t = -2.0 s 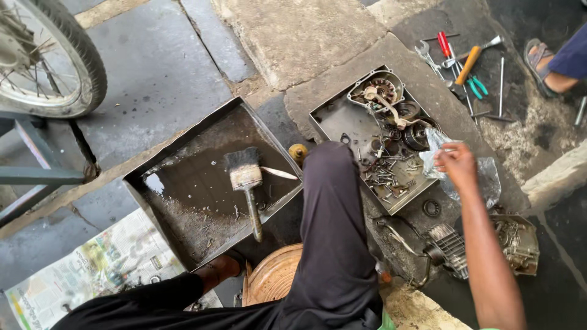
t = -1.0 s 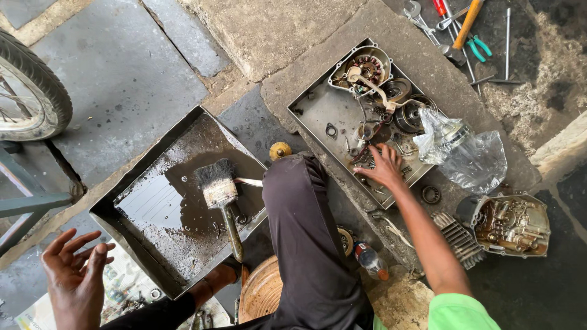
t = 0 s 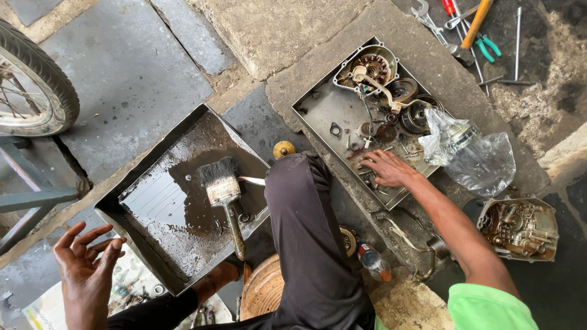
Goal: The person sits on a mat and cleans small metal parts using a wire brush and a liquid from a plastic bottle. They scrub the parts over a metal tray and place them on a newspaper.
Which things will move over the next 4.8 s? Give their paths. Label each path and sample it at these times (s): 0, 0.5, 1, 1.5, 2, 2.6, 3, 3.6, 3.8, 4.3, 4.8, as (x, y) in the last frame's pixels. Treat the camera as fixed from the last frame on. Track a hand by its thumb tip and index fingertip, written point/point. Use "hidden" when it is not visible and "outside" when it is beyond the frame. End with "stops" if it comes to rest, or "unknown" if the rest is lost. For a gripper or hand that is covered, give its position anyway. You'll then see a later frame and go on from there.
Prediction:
handful of small metal bolts: (377, 175) (379, 175) (379, 181) (390, 163) (424, 120) (193, 232) (187, 201) (180, 233) (184, 227) (191, 232) (199, 236)
left hand: (116, 242)/(82, 229) (117, 245)/(82, 232) (114, 247)/(85, 234) (103, 249)/(83, 237) (96, 247)/(98, 229) (190, 201)/(210, 186) (197, 196)/(219, 188) (194, 198)/(202, 192) (186, 200)/(195, 196) (174, 214)/(186, 215) (169, 220)/(184, 222)
right hand: (379, 180)/(359, 161) (381, 185)/(363, 163) (382, 183)/(361, 168) (381, 163)/(382, 161) (419, 95)/(420, 92) (206, 203)/(203, 200) (204, 185)/(196, 177) (195, 211)/(188, 203) (203, 202)/(197, 191) (405, 166)/(404, 154) (404, 192)/(404, 184)

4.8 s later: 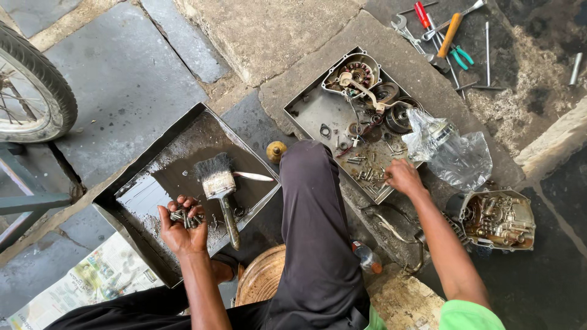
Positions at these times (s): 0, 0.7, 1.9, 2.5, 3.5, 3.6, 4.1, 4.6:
handful of small metal bolts: (185, 218) (188, 220) (185, 220) (186, 221) (184, 222) (182, 222) (175, 225) (177, 225)
left hand: (156, 209)/(171, 209) (164, 210)/(170, 206) (158, 215)/(172, 207) (157, 218)/(174, 209) (151, 219)/(170, 209) (150, 219)/(169, 209) (143, 225)/(163, 214) (144, 227)/(165, 213)
right hand: (387, 184)/(387, 177) (385, 169)/(389, 160) (364, 177)/(359, 155) (355, 158)/(358, 152) (367, 187)/(354, 168) (367, 186)/(356, 169) (372, 190)/(368, 182) (377, 195)/(373, 185)

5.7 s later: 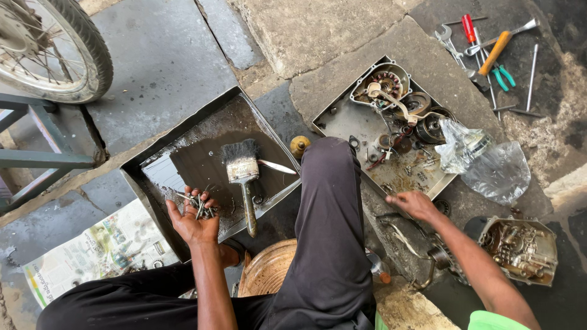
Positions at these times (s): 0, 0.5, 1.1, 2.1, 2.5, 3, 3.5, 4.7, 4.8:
handful of small metal bolts: (196, 204) (202, 198) (221, 192) (217, 184) (202, 191) (198, 188) (217, 186) stops
left hand: (165, 202)/(186, 190) (176, 192)/(190, 186) (203, 177)/(217, 167) (198, 177)/(204, 172) (182, 182)/(186, 176) (174, 190)/(183, 174) (201, 174)/(214, 163) (193, 178)/(202, 174) (192, 182)/(197, 175)
right hand: (385, 195)/(393, 198) (423, 135)/(425, 144) (207, 190)/(224, 187) (241, 183)/(239, 170) (246, 169)/(243, 168) (236, 190)/(237, 189) (202, 175)/(201, 171) (211, 168)/(208, 161) (212, 167)/(209, 162)

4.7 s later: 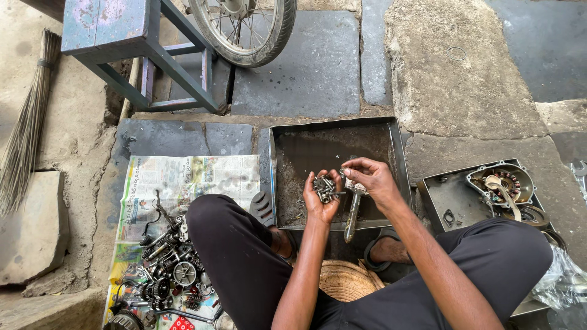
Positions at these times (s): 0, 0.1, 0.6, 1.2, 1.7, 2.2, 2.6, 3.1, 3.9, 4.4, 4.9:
small white toothbrush: (389, 199) (389, 199) (389, 199) hidden hidden (387, 187) (393, 179) (357, 171) (335, 181) (352, 172) (363, 181)
left hand: (311, 171)/(323, 172) (308, 174)/(319, 172) (316, 173)/(325, 174) (332, 171)/(339, 177) (321, 168)/(331, 170) (325, 167)/(336, 171) (319, 165)/(332, 166) (326, 167)/(338, 169) (317, 163)/(333, 174) (325, 167)/(336, 173) (327, 162)/(337, 175)
right hand: (347, 173)/(344, 167) (348, 173)/(344, 168) (357, 171)/(352, 168) (349, 176)/(346, 168) (388, 190)/(381, 170) (384, 194)/(391, 185) (410, 195)/(413, 184) (371, 195)/(363, 180) (349, 202)/(348, 197) (355, 195)/(356, 191) (374, 197)/(373, 175)

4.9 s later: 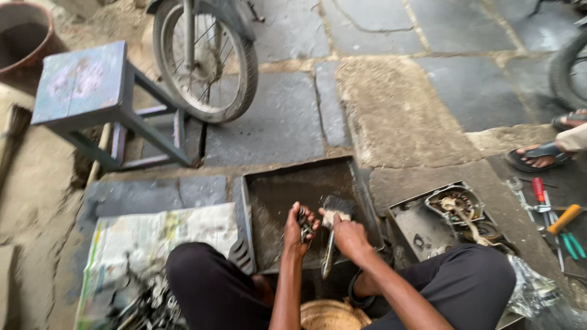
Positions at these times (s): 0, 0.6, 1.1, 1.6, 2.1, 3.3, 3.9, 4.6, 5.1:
handful of small metal bolts: (305, 225) (308, 220) (305, 223) (301, 224) (306, 227) (299, 224) (300, 229) (291, 222) (300, 223)
small white toothbrush: (327, 215) (308, 212) (303, 213) (327, 214) (310, 218) (317, 209) (306, 227) (309, 213) (305, 197)
left hand: (295, 203)/(305, 214) (295, 207)/(310, 214) (290, 207)/(306, 214) (294, 206)/(302, 210) (288, 202)/(306, 216) (277, 210)/(292, 205) (282, 209)/(292, 212) (271, 209)/(289, 205) (283, 208)/(301, 200)
right hand: (343, 231)/(339, 210) (310, 239)/(314, 211) (308, 241)/(308, 213) (340, 225)/(342, 219) (332, 230)/(331, 227) (330, 225)/(333, 224) (319, 241)/(321, 237) (317, 215)/(318, 214) (306, 217)/(311, 211)

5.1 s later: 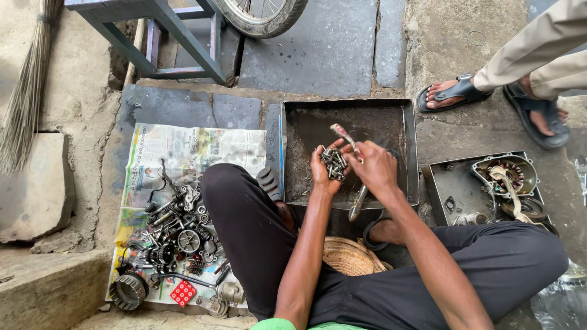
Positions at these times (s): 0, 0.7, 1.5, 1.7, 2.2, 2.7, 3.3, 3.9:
small white toothbrush: (347, 138) (336, 130) (359, 159) (355, 157) (334, 161) (330, 161) (341, 168) (333, 168)
left hand: (319, 145)/(341, 140) (328, 142)/(346, 148) (321, 140)/(336, 153) (322, 141)/(339, 153) (321, 142)/(337, 155) (318, 144)/(336, 156) (333, 145)/(335, 155) (323, 142)/(325, 153)
right hand: (343, 160)/(349, 154) (338, 153)/(343, 148) (371, 173)/(372, 161) (370, 172)/(364, 157) (354, 201)/(345, 167) (342, 195)/(335, 165) (357, 203)/(351, 167) (352, 210)/(341, 176)

